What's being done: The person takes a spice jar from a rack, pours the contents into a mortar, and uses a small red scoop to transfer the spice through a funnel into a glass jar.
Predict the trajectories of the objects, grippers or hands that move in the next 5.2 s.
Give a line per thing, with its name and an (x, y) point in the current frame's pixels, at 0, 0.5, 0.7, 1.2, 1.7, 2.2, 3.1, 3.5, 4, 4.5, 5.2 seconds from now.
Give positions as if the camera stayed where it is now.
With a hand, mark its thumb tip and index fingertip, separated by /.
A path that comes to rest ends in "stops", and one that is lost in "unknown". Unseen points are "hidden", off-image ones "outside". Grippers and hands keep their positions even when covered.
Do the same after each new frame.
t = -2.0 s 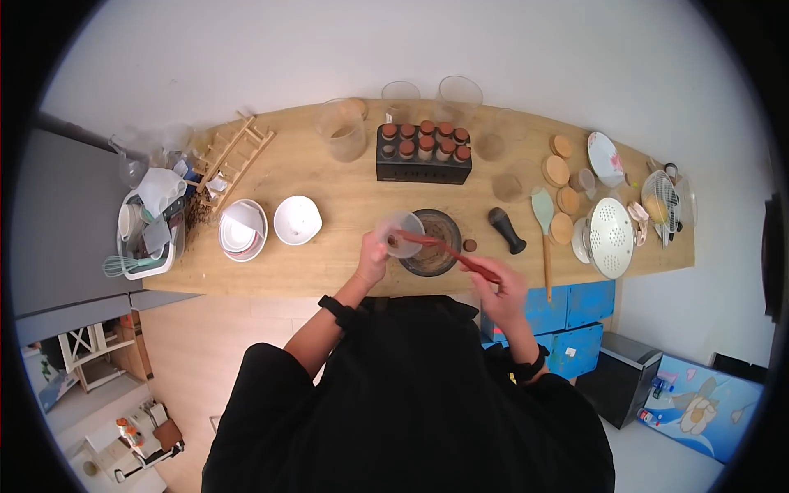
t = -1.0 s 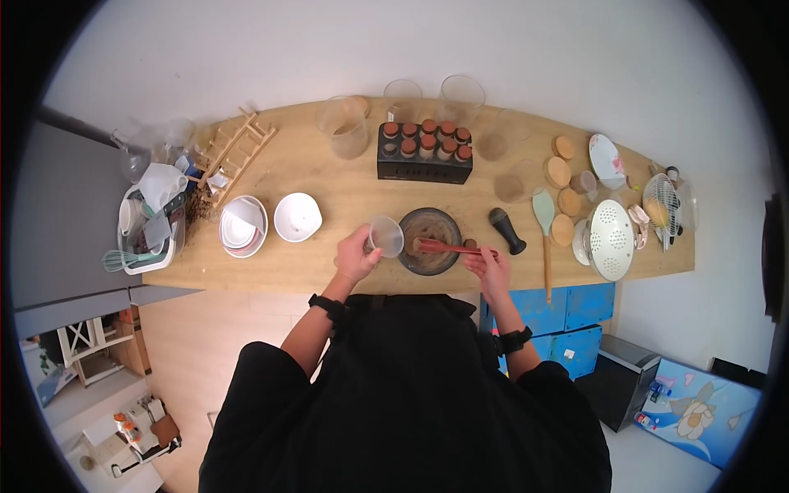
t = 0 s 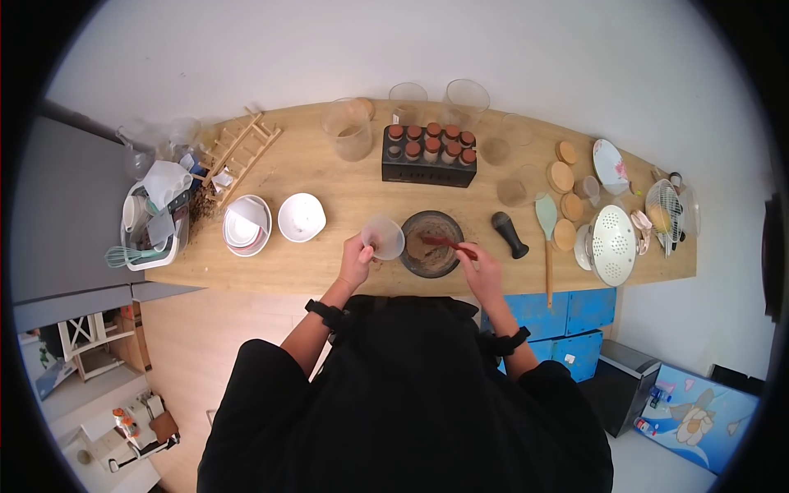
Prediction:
red long-handled scoop: (449, 244) (452, 251) (464, 250) (460, 241) (475, 239) (445, 250) (463, 252) (463, 249) (444, 254) stops
clear funnel on a glass tube: (382, 238) (386, 243) (397, 241) (396, 225) (400, 230) (385, 246) (397, 243) (400, 240) (394, 239) (390, 243) (408, 242)
left hand: (367, 246)/(380, 243) (384, 253)/(377, 241) (395, 252)/(386, 237) (365, 231)/(401, 229) (393, 241)/(394, 219) (386, 264)/(371, 241) (398, 264)/(385, 234) (405, 263)/(389, 232) (397, 265)/(385, 228) (391, 263)/(376, 233) (410, 264)/(398, 229)
right hand: (456, 256)/(460, 247) (480, 248)/(472, 250) (496, 250)/(487, 252) (495, 267)/(495, 250) (501, 258)/(500, 247) (455, 263)/(456, 252) (500, 255)/(489, 255) (488, 274)/(487, 263) (449, 262)/(451, 253) (475, 249)/(470, 250) (482, 263)/(476, 255)

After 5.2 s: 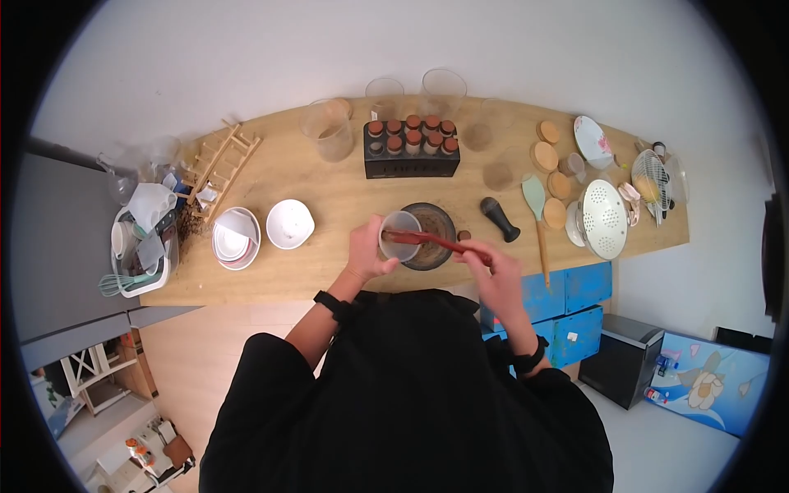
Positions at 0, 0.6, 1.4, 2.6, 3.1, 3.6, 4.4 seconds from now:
clear funnel on a glass tube: (399, 235) (406, 232) (387, 219) (371, 246) (374, 242) (401, 236) (375, 241)
left hand: (404, 257)/(388, 224) (402, 256)/(398, 223) (358, 229)/(388, 211) (370, 257)/(357, 247) (375, 255)/(361, 240) (396, 252)/(393, 228) (366, 253)/(370, 236)
right hand: (477, 248)/(470, 241) (464, 266)/(466, 251) (480, 270)/(485, 254) (464, 233)/(462, 237) (473, 239)/(463, 244) (472, 265)/(471, 251) (444, 257)/(446, 248)

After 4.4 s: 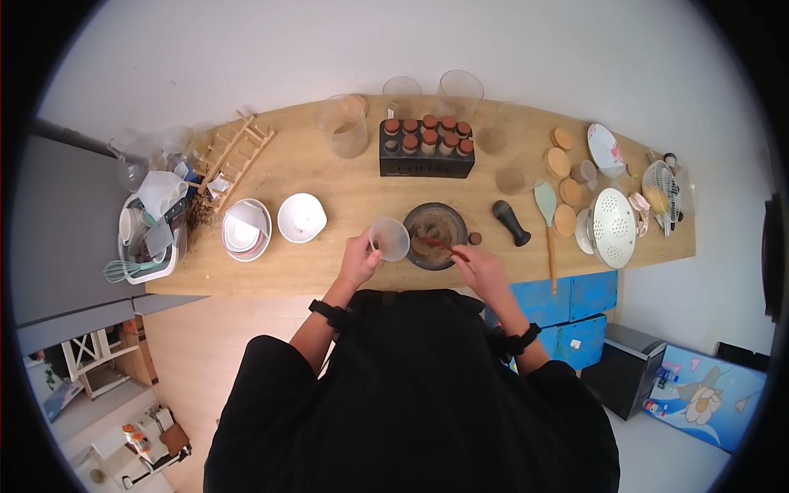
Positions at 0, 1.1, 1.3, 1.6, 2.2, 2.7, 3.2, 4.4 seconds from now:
red long-handled scoop: (443, 245) (462, 244) (450, 248) (483, 235) (451, 239) (460, 234) (465, 233) (453, 238)
clear funnel on a glass tube: (388, 239) (403, 239) (411, 240) (391, 229) (385, 241) (392, 241) (392, 246) (383, 252)
left hand: (379, 250)/(382, 234) (402, 253)/(394, 225) (405, 258)/(405, 226) (363, 239)/(399, 229) (373, 254)/(381, 239) (383, 253)/(386, 237) (383, 258)/(386, 241) (376, 262)/(376, 245)
right hand: (456, 259)/(458, 249) (495, 247)/(486, 244) (475, 272)/(478, 256) (515, 257)/(513, 249) (458, 250)/(460, 240) (470, 237)/(474, 231) (474, 230)/(477, 229) (469, 228)/(469, 233)

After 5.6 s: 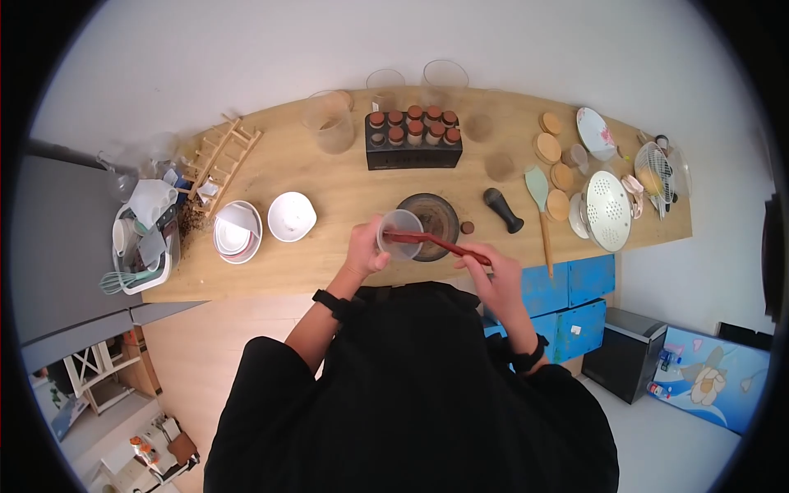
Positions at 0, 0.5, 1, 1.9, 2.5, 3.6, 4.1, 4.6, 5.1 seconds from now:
red long-handled scoop: (438, 242) (448, 221) (438, 231) (442, 231) (449, 235) (431, 234) (437, 231) (443, 230) (449, 229)
clear funnel on a glass tube: (399, 235) (377, 221) (369, 236) (373, 240) (405, 231) (362, 231) (370, 235) (372, 238) (380, 232)
left hand: (392, 254)/(393, 223) (354, 229)/(381, 223) (351, 248)/(369, 242) (369, 247)/(366, 242) (394, 247)/(401, 219) (348, 239)/(358, 239) (362, 243)/(364, 239) (364, 245)/(363, 244) (376, 239)/(370, 231)
right hand: (467, 256)/(464, 247) (462, 228)/(465, 224) (447, 243)/(449, 233) (472, 220)/(463, 227) (488, 257)/(485, 243) (444, 248)/(442, 237) (446, 238)/(448, 229) (472, 221)/(463, 228) (490, 226)/(476, 229)

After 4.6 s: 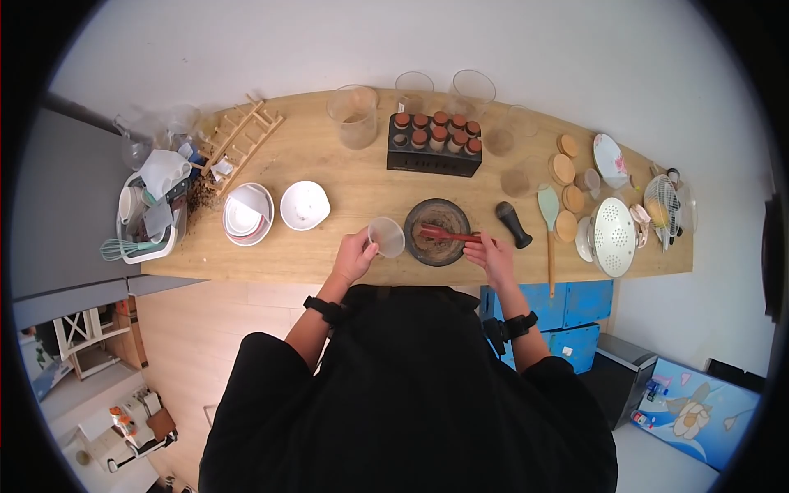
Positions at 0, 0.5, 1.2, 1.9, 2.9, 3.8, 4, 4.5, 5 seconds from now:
red long-handled scoop: (455, 237) (462, 237) (452, 248) (461, 242) (451, 240) (457, 243) (479, 226) (451, 237) (454, 238)
clear funnel on a glass tube: (386, 237) (395, 231) (412, 231) (386, 231) (384, 233) (419, 230) (397, 221) (386, 233) (392, 234)
left hand: (379, 242)/(376, 241) (390, 238)/(385, 229) (401, 241)/(407, 223) (377, 237)/(379, 229) (377, 237)/(376, 235) (407, 239)/(411, 226) (386, 225)/(390, 223) (375, 238)/(379, 238) (383, 238)/(382, 241)
right hand: (485, 231)/(475, 237) (502, 238)/(488, 240) (472, 268)/(473, 251) (476, 226)/(476, 234) (482, 238)/(473, 240) (478, 262)/(481, 248) (509, 236)/(508, 226) (460, 247)/(462, 237) (459, 246)/(462, 237)

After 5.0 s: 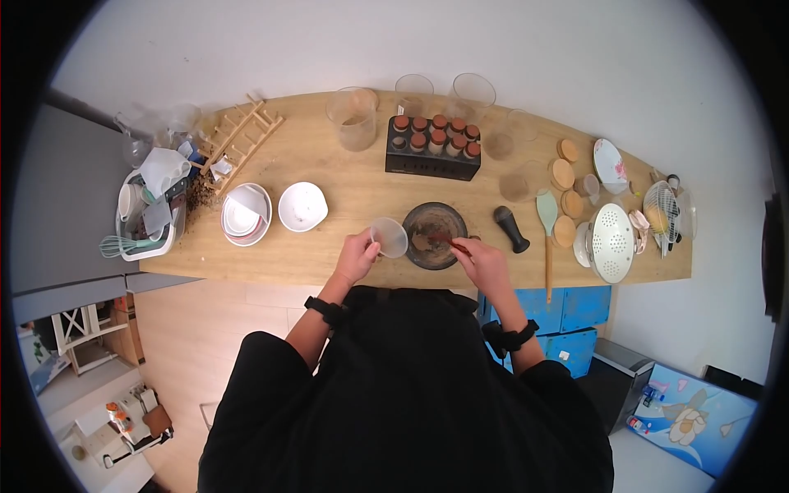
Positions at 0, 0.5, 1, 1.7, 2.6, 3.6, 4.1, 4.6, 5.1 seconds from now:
red long-handled scoop: (450, 243) (451, 237) (448, 242) (448, 246) (453, 240) (448, 237) (452, 241) (456, 242) (479, 235)
clear funnel on a glass tube: (388, 238) (391, 241) (388, 239) (412, 235) (374, 226) (378, 232) (382, 238) (392, 239) (397, 219)
left hand: (379, 242)/(379, 244) (384, 244)/(380, 245) (381, 243)/(378, 243) (401, 247)/(405, 225) (353, 228)/(377, 235) (360, 235)/(377, 241) (367, 242)/(378, 244) (385, 242)/(382, 244) (373, 208)/(404, 230)
right hand: (455, 251)/(459, 242) (480, 231)/(473, 237) (481, 237)/(472, 241) (476, 268)/(470, 251) (461, 252)/(462, 241) (453, 242)/(456, 234) (482, 234)/(474, 240) (494, 242)/(482, 244) (508, 261)/(509, 248)

